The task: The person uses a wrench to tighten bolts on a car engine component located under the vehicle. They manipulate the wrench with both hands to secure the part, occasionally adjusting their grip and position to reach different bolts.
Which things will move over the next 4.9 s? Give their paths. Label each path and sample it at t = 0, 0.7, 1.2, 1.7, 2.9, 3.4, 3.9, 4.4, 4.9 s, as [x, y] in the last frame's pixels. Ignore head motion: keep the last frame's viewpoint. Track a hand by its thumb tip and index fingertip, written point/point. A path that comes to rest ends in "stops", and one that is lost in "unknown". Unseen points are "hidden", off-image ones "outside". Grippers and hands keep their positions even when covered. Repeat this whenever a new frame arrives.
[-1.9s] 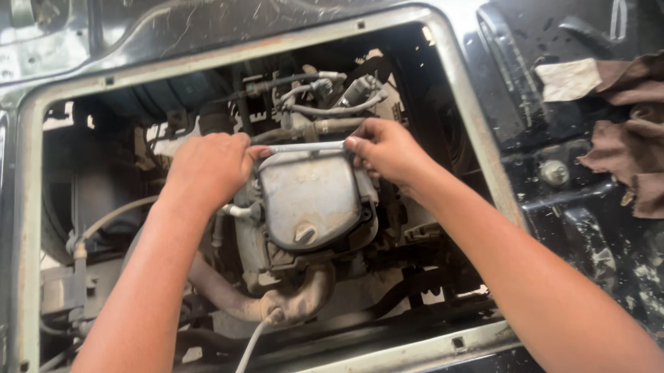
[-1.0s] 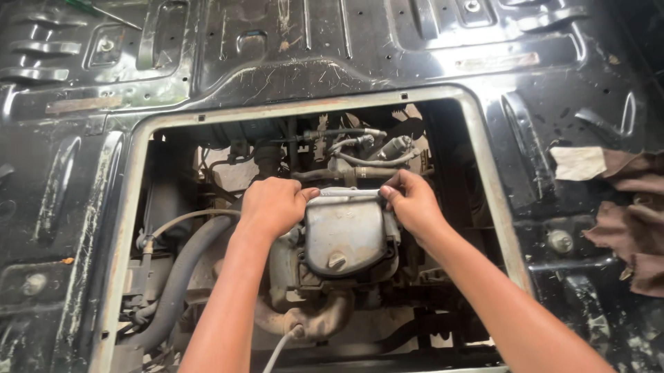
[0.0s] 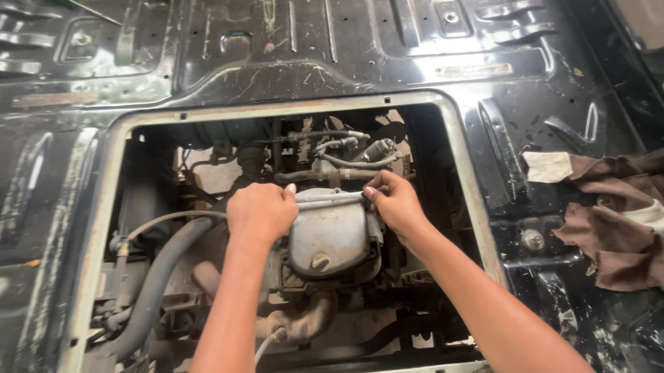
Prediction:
silver double-ended ring wrench: [305, 200] [312, 215] [309, 217] [321, 232] hidden hidden hidden hidden hidden
left hand: [291, 187]/[276, 207] [288, 211]/[278, 225] [284, 232]/[274, 236] [299, 256]/[289, 266] [451, 250]/[452, 250] [461, 271]/[452, 269] [466, 270]/[456, 269] [452, 254]/[445, 255] [471, 238]/[452, 265]

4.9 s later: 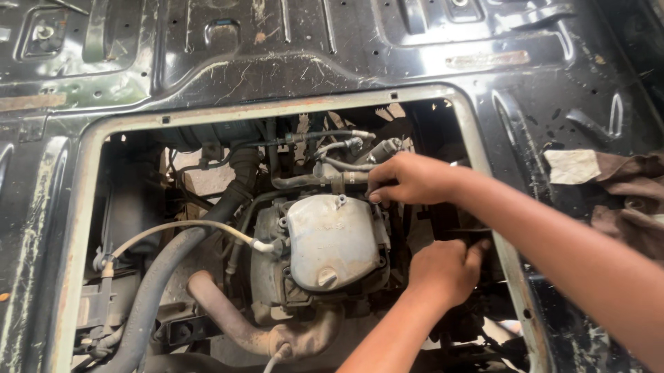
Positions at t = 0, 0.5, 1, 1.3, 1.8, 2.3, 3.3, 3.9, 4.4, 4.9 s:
silver double-ended ring wrench: hidden hidden hidden [444, 210] [449, 208] [348, 239] [206, 206] [221, 205] [222, 200] [225, 193]
small metal socket tool with short handle: hidden [416, 174] [380, 183] [446, 103] [529, 147] [526, 147] hidden hidden hidden hidden
left hand: [484, 242]/[463, 269] [483, 258]/[468, 280] [483, 266]/[470, 276] [470, 254]/[458, 259] [442, 222]/[455, 221] [277, 185]/[318, 209] [212, 189]/[224, 203] [227, 190]/[235, 205] [229, 188]/[238, 201] [232, 185]/[241, 197]
right hand: [373, 200]/[374, 198] [394, 202]/[376, 192] [379, 188]/[373, 179] [452, 113]/[442, 117] [544, 154]/[537, 157] [520, 158]/[516, 145] [375, 189]/[383, 184] [374, 201]/[377, 194] [365, 200]/[376, 194] [367, 197]/[382, 197]

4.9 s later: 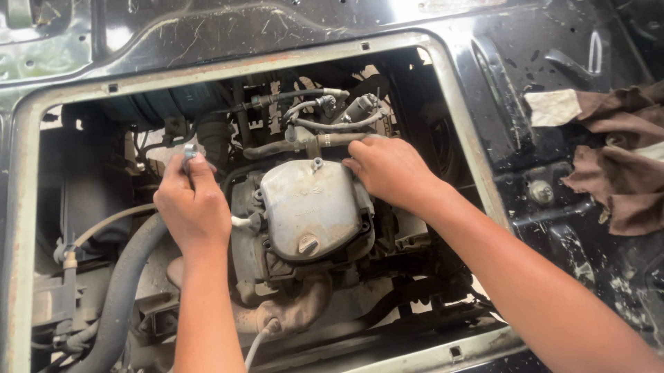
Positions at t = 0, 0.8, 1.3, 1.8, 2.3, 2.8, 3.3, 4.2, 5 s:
silver double-ended ring wrench: [189, 166] [209, 165] [217, 199] [234, 179] [250, 183] [310, 165] [212, 150] [284, 169] [269, 179]
left hand: [196, 155]/[207, 169] [213, 152]/[205, 146] [236, 157]/[232, 148] [233, 168]/[245, 155] [272, 170]/[269, 145] [312, 171]/[306, 154] [234, 160]/[253, 137] [280, 166]/[261, 188] [271, 174]/[253, 188]
right hand: [345, 162]/[360, 161] [358, 171]/[366, 160] [378, 167]/[368, 152] [384, 110]/[380, 112] [347, 146]/[332, 133] [379, 113]/[358, 123] [351, 139]/[333, 144] [375, 116]/[350, 135] [349, 172]/[352, 156]

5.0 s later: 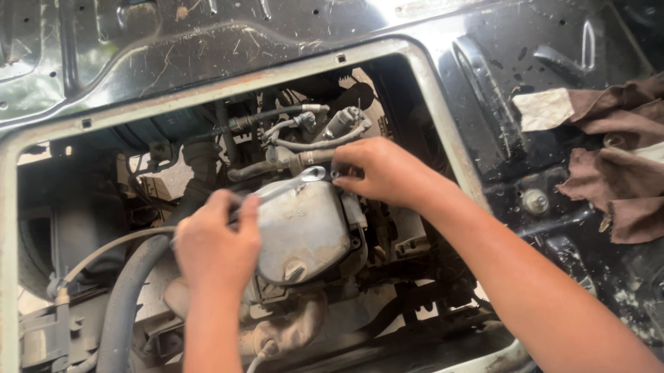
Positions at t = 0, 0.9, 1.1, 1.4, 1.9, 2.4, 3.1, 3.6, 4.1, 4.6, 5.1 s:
silver double-ended ring wrench: [254, 200] [274, 171] [270, 174] [262, 176] [264, 179] [266, 180] [267, 181] [268, 182] [297, 234] [383, 204] [382, 198]
left hand: [254, 195]/[238, 210] [276, 173]/[216, 108] [278, 173]/[214, 102] [279, 175]/[221, 102] [287, 177]/[234, 103] [285, 177]/[229, 109] [286, 176]/[235, 111] [280, 179]/[252, 154] [293, 275]/[275, 260] [417, 236]/[416, 242] [403, 214]/[403, 219]
right hand: [336, 186]/[339, 169] [339, 182]/[335, 163] [341, 181]/[339, 167] [341, 183]/[343, 169] [341, 175]/[335, 170] [336, 171]/[332, 167] [337, 173]/[336, 174] [335, 172]/[332, 168] [332, 166]/[326, 163] [331, 177]/[322, 176] [335, 180]/[326, 181]

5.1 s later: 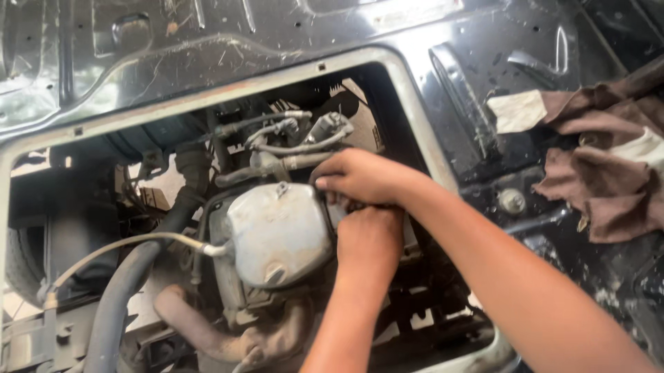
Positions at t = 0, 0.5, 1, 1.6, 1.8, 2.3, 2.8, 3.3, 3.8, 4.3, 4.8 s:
silver double-ended ring wrench: [368, 203] hidden hidden [422, 175] [383, 181] [76, 190] [153, 194] [167, 183] [175, 177] [182, 174] [186, 173]
small metal socket tool with short handle: hidden [332, 169] [333, 166] [451, 71] outside hidden hidden hidden hidden hidden hidden
left hand: [390, 219]/[390, 224] [434, 240]/[425, 240] [442, 241]/[433, 244] [399, 203]/[403, 177] [362, 190]/[364, 171] [117, 204]/[132, 206] [163, 201]/[170, 207] [178, 194]/[187, 193] [184, 189]/[193, 190] [189, 187]/[197, 188] [193, 187]/[201, 188]
right hand: [322, 185]/[313, 187] [332, 183]/[326, 181] [332, 175]/[325, 168] [453, 75]/[455, 93] outside/[546, 5] [328, 180]/[331, 171] [335, 188]/[326, 181] [316, 182]/[324, 179] [329, 184]/[339, 180] [321, 184]/[325, 178] [323, 187]/[315, 172]

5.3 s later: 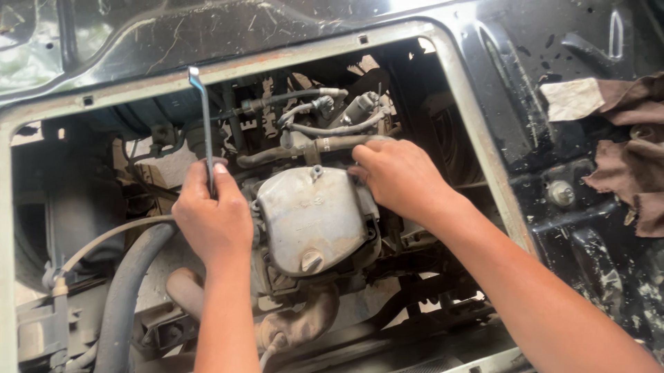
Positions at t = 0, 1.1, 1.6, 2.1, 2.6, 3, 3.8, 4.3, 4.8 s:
silver double-ended ring wrench: [209, 151] [216, 150] [223, 148] [233, 147] [240, 148] [239, 145] [234, 152] [233, 152] [224, 153]
left hand: [216, 169]/[223, 168] [222, 164]/[228, 164] [227, 163]/[232, 166] [237, 163]/[242, 166] [243, 161]/[249, 162] [244, 161]/[251, 161] [239, 163]/[244, 167] [238, 163]/[245, 170] [233, 165]/[238, 169]
right hand: [352, 169]/[364, 165] [346, 161]/[366, 165] [355, 168]/[363, 162] [352, 165]/[366, 160] [374, 169]/[353, 164] [345, 162]/[350, 155] [370, 172]/[362, 168] [356, 165]/[368, 162] [341, 158]/[366, 166]

